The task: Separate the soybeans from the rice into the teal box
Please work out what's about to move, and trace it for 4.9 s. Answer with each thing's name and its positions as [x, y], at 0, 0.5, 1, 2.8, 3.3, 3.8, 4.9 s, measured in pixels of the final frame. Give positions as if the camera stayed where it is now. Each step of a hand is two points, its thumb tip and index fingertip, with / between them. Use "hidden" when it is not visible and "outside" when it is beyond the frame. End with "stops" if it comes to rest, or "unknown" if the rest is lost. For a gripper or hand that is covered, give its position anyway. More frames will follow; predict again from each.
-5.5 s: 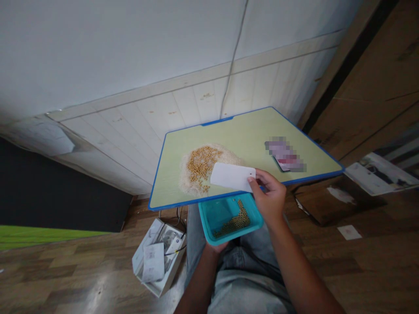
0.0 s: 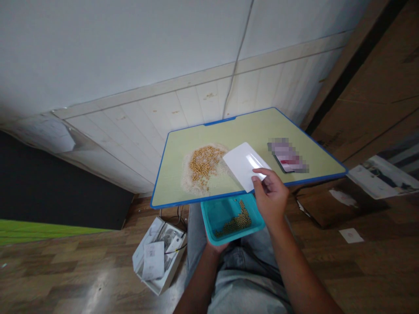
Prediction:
white flat plastic scraper: [247, 167] [244, 167] [243, 169] [232, 183] [238, 178] [240, 176] [236, 162]
right hand: [251, 177]/[249, 173] [250, 178]/[247, 175] [250, 179]/[247, 175] [242, 190]/[237, 189] [246, 185]/[242, 184] [246, 184]/[242, 182] [242, 170]/[248, 164]

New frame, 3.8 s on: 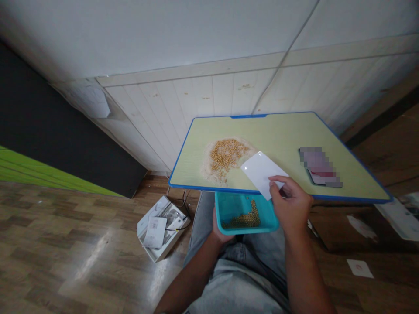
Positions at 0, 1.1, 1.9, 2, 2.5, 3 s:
white flat plastic scraper: [264, 174] [264, 159] [257, 132] [257, 134] [248, 144] [246, 145]
right hand: [270, 184]/[266, 181] [268, 169]/[276, 164] [267, 125]/[270, 131] [266, 128]/[269, 133] [257, 140]/[259, 140] [255, 141]/[257, 143]

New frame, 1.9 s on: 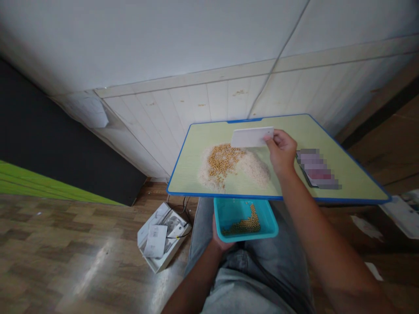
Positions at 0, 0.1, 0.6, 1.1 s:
white flat plastic scraper: [252, 137] [251, 139] [244, 149] [241, 150]
right hand: [261, 130]/[265, 136] [260, 133]/[263, 138] [252, 145]/[254, 145] [250, 146]/[252, 147]

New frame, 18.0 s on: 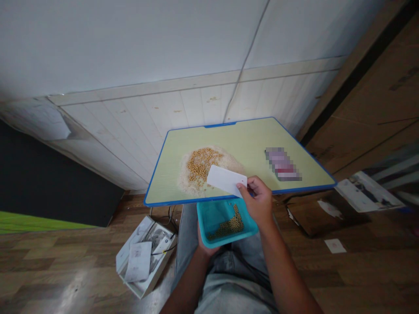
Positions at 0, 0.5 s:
right hand: [235, 183]/[243, 190] [230, 178]/[237, 184]

